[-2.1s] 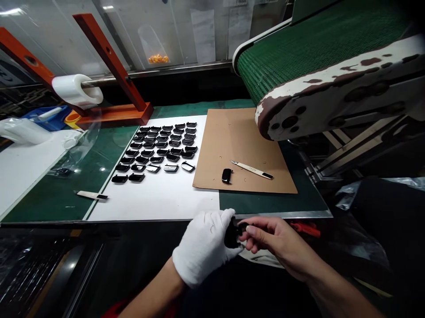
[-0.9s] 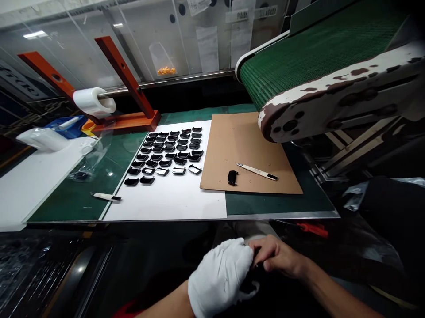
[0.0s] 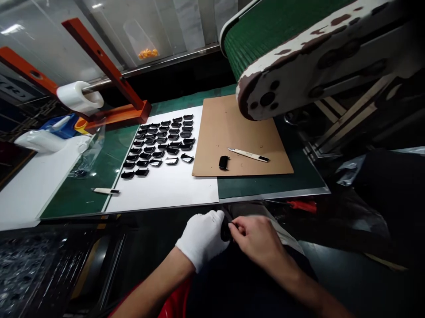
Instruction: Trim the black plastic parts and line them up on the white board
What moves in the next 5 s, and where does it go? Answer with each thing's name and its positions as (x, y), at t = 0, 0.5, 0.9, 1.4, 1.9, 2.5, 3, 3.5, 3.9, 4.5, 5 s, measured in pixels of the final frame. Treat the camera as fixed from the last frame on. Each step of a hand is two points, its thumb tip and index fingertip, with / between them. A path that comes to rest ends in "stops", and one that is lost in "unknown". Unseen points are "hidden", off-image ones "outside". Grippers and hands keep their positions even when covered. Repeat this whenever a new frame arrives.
glossy black plastic part: (226, 230) (234, 219) (206, 223) (176, 228) (190, 230) (191, 240) (196, 240) (198, 240) (199, 240) (201, 237) (194, 229)
cream-handled utility knife: (249, 155) (249, 155) (245, 155) (259, 152) (226, 212) (242, 214) (247, 215) (246, 216) (246, 216) (247, 217) (239, 225)
left hand: (224, 230)/(219, 224) (240, 228)/(237, 197) (228, 233)/(216, 201) (210, 234)/(194, 201) (222, 242)/(206, 204) (225, 248)/(215, 208) (228, 247)/(220, 214) (229, 248)/(221, 218) (230, 247)/(220, 218) (230, 243)/(218, 214) (223, 238)/(206, 205)

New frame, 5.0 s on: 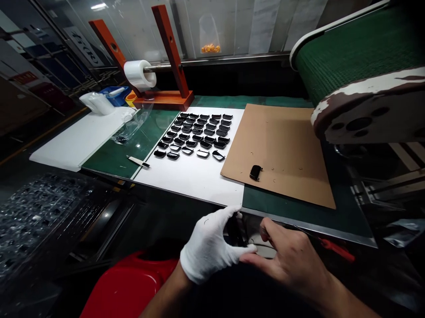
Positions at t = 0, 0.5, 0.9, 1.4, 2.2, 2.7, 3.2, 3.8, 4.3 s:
glossy black plastic part: (256, 172) (256, 172) (256, 172) (256, 172) (252, 196) (251, 220) (253, 221) (249, 215) (251, 219)
glossy black plastic part: (236, 229) (218, 216) (193, 182) (197, 185) stops
cream-handled utility knife: (272, 240) (249, 240) (249, 250) (253, 245) (289, 221) (290, 223) (292, 224) (290, 224) (294, 223)
left hand: (255, 248)/(243, 208) (227, 219)/(216, 197) (202, 188)/(191, 181) (237, 188)/(228, 163) (260, 212)/(256, 173) (270, 240)/(256, 190) (272, 240)/(258, 195) (269, 233)/(255, 193) (271, 237)/(254, 191)
right hand: (243, 258)/(261, 243) (239, 243)/(237, 240) (246, 243)/(240, 248) (252, 239)/(243, 245) (284, 224)/(275, 225) (253, 244)/(273, 224) (258, 249)/(274, 226) (255, 242)/(272, 226) (257, 249)/(274, 224)

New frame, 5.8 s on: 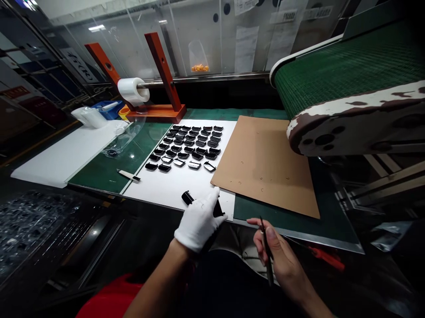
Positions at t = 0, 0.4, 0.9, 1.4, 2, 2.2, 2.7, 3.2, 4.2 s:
glossy black plastic part: (216, 208) (214, 199) (218, 201) (221, 201) (221, 201) (231, 210) (252, 236) (253, 240) (248, 233)
cream-handled utility knife: (267, 251) (252, 268) (293, 194) (296, 193) (288, 196) (290, 198) (279, 237) (280, 238) (275, 238)
left hand: (223, 215)/(220, 188) (219, 208)/(215, 184) (198, 178)/(197, 165) (221, 198)/(219, 170) (225, 212)/(221, 182) (238, 224)/(227, 186) (266, 260)/(247, 200) (273, 265)/(253, 200) (267, 256)/(245, 204)
right hand: (268, 229)/(250, 224) (250, 265)/(239, 270) (300, 197)/(293, 190) (308, 208)/(309, 195) (288, 195)/(289, 198) (290, 195)/(290, 199) (254, 279)/(283, 249) (261, 283)/(279, 256) (259, 270)/(271, 259)

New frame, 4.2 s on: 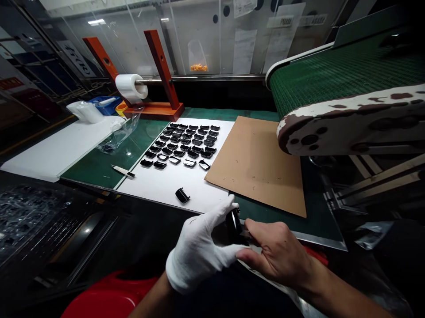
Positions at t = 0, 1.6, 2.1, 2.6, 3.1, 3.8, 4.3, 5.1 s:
glossy black plastic part: (233, 225) hidden hidden hidden (206, 195) stops
cream-handled utility knife: (262, 234) (285, 193) stops
pair of black plastic parts on a runner: outside outside (415, 40) (305, 180) (293, 199) (286, 207) (282, 213) (275, 230)
left hand: (250, 249)/(234, 199) outside outside (301, 179)/(307, 176) (251, 189)/(256, 171) (267, 249)/(245, 172) (273, 244)/(249, 173) (256, 258)/(251, 184)

